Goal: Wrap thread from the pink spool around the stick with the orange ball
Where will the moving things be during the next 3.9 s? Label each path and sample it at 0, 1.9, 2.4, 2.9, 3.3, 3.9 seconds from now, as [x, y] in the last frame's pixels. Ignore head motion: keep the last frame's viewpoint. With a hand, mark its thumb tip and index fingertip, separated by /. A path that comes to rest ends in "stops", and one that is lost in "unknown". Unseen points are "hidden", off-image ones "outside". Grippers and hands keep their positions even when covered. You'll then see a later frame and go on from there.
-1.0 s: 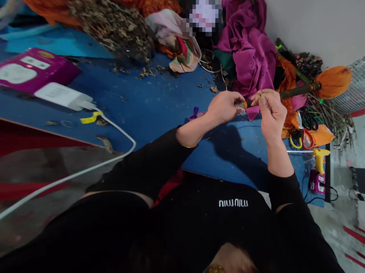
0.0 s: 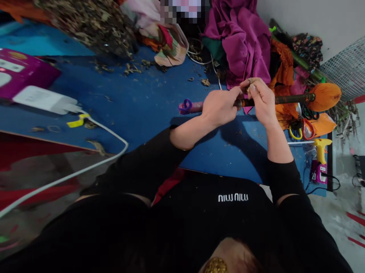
wrapped stick with orange fabric ball: [267, 101] [271, 83] [262, 58] [267, 76] [271, 82] hidden
thin dark thread: [250, 83] hidden [252, 86] [253, 97] [250, 88] [249, 83]
left hand: [235, 105]/[239, 96] [239, 102]/[243, 93] [237, 90]/[238, 83] [240, 100]/[240, 90] [239, 101]/[241, 98] unknown

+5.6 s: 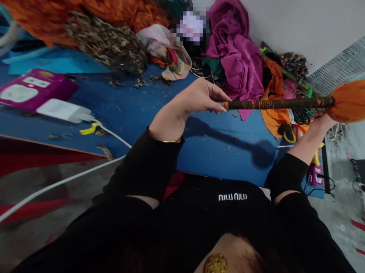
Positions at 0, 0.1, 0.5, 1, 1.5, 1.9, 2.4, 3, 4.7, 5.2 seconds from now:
wrapped stick with orange fabric ball: [259, 105] [261, 101] [258, 76] [261, 85] [263, 91] [262, 97] [261, 105] [257, 109] [260, 86] [255, 78]
thin dark thread: hidden hidden [237, 102] [245, 99] [245, 106] [248, 91] [245, 93] [249, 91] [247, 121] [244, 95]
left hand: [226, 112]/[229, 103] [227, 111]/[231, 102] [230, 101]/[232, 91] [236, 106]/[235, 97] [236, 109]/[237, 104] [237, 113]/[237, 108] [234, 112]/[238, 108] [233, 112]/[238, 110] [233, 106]/[234, 98] [232, 102]/[234, 95]
right hand: [331, 93]/[332, 92] [325, 100]/[325, 98] [232, 103]/[233, 103] [251, 92]/[245, 105] [247, 93]/[242, 107] [250, 91]/[240, 98] [247, 91]/[238, 96] [250, 86]/[244, 95] [254, 96]/[255, 94] [249, 96]/[242, 106]

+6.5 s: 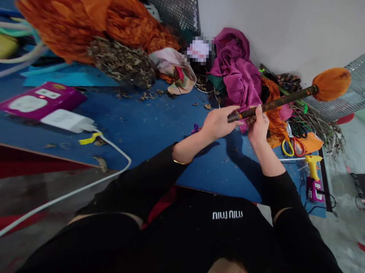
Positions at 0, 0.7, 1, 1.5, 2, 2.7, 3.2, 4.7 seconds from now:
wrapped stick with orange fabric ball: [267, 107] [297, 106] [301, 106] [301, 106] [299, 107] [279, 106] [272, 104] [261, 91]
thin dark thread: hidden hidden hidden hidden hidden [252, 132] [248, 133] [253, 109]
left hand: [239, 121]/[240, 107] [239, 108]/[232, 105] [221, 92]/[222, 99] [232, 101]/[225, 105] [224, 97]/[208, 107] [244, 119]/[237, 111] [237, 119]/[238, 113] [233, 111]/[238, 103]
right hand: [260, 100]/[251, 109] [308, 98]/[292, 102] [315, 100]/[302, 104] [314, 100]/[299, 105] [310, 99]/[296, 105] [278, 99]/[267, 107] [273, 99]/[259, 103] [264, 103]/[255, 107]

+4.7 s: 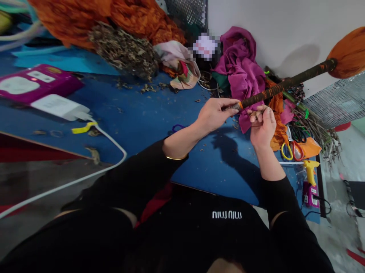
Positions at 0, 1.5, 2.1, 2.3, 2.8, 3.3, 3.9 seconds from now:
wrapped stick with orange fabric ball: [266, 94] [265, 98] [266, 108] [263, 101] [268, 109] [263, 119] [263, 125]
left hand: [236, 112]/[242, 104] [235, 113]/[239, 106] [234, 117]/[239, 112] [236, 114]/[239, 111] [237, 119]/[240, 116] [235, 122]/[240, 120] [239, 124]/[244, 120]
right hand: [268, 105]/[259, 109] [243, 114]/[244, 122] [254, 108]/[250, 117] [248, 116]/[249, 124] [249, 112]/[247, 121] [244, 111]/[245, 120] [244, 111]/[250, 121]

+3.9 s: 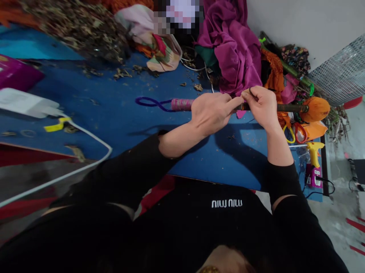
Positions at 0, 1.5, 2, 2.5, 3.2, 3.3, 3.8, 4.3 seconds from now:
wrapped stick with orange fabric ball: [261, 107] [250, 97] [268, 71] [264, 73] [266, 83] [265, 85] [262, 98] [259, 107]
thin dark thread: [251, 93] hidden [249, 95] [245, 92] [244, 96] [244, 93] [249, 84] [245, 85]
left hand: [234, 107]/[240, 102] [216, 97]/[220, 90] [229, 94]/[236, 86] [233, 95]/[236, 89] [232, 96]/[235, 93] [231, 98]/[235, 94] [233, 106]/[237, 101] [231, 108]/[235, 105]

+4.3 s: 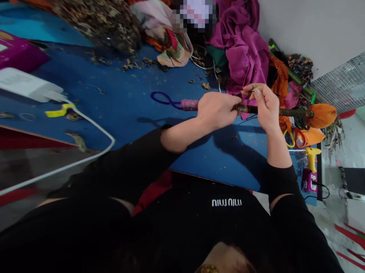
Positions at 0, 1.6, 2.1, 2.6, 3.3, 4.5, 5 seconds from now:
wrapped stick with orange fabric ball: [263, 111] [254, 105] [246, 91] [265, 99] [270, 74] [268, 99] [270, 95]
thin dark thread: [254, 89] [332, 113] [335, 120] [311, 112] [253, 93] [258, 88] [262, 94]
left hand: [237, 109]/[241, 106] [227, 100]/[232, 94] [218, 87]/[218, 78] [229, 101]/[234, 96] [238, 92]/[241, 89] [238, 105]/[240, 103] [240, 103]/[240, 102]
right hand: [255, 85]/[250, 98] [346, 103]/[339, 108] [363, 115]/[353, 116] [303, 102]/[303, 101] [261, 98]/[246, 107] [259, 90]/[251, 104] [271, 85]/[258, 101]

